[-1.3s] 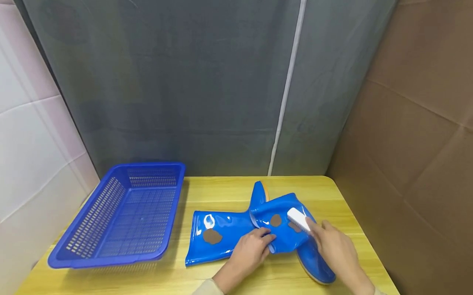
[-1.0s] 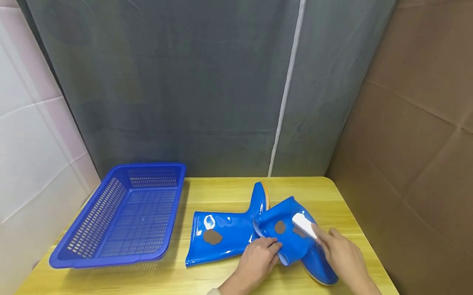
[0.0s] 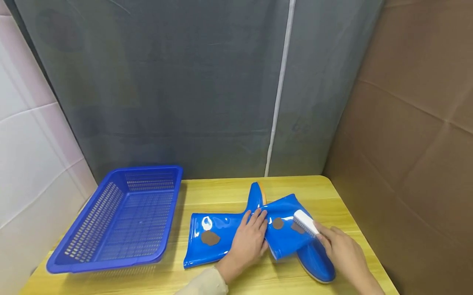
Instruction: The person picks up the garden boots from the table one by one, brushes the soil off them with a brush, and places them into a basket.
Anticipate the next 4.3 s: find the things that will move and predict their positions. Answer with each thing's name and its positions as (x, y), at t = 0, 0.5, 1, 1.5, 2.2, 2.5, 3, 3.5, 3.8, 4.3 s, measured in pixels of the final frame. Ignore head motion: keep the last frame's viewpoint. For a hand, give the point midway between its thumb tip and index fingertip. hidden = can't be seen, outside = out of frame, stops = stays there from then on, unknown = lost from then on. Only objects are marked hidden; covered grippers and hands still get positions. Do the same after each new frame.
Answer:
white scrubbing brush with green grip: (312, 228) (313, 228) (313, 232) (310, 231) (309, 233) (312, 215) (307, 226) (307, 235) (305, 238) (310, 219)
left hand: (258, 227) (258, 224) (258, 238) (258, 244) (255, 241) (255, 239) (258, 238) stops
right hand: (304, 228) (304, 228) (304, 231) (303, 232) (301, 231) (303, 216) (298, 226) (299, 235) (297, 234) (301, 220)

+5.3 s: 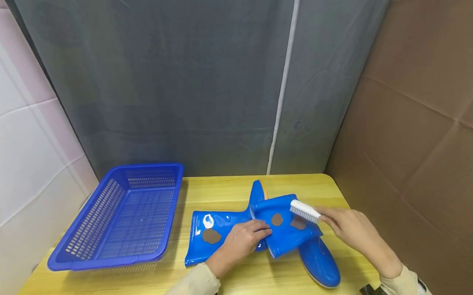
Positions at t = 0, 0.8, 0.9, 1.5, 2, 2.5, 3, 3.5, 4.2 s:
white scrubbing brush with green grip: (314, 215) (311, 233) (311, 233) (312, 230) (312, 218) (309, 233) (311, 218) (310, 232) (312, 219)
left hand: (259, 233) (259, 233) (258, 231) (254, 220) stops
right hand: (306, 216) (301, 229) (302, 229) (303, 224) (304, 217) (300, 227) (303, 217) (300, 229) (303, 218)

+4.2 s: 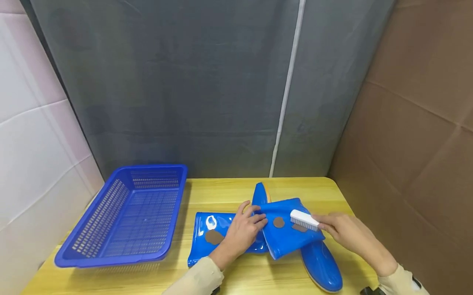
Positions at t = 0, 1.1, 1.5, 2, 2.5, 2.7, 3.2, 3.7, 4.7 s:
white scrubbing brush with green grip: (313, 222) (311, 240) (306, 249) (312, 235) (305, 251) (308, 240) (311, 233) (307, 246) (309, 246)
right hand: (304, 221) (302, 239) (298, 243) (305, 233) (295, 248) (301, 238) (303, 233) (300, 241) (299, 244)

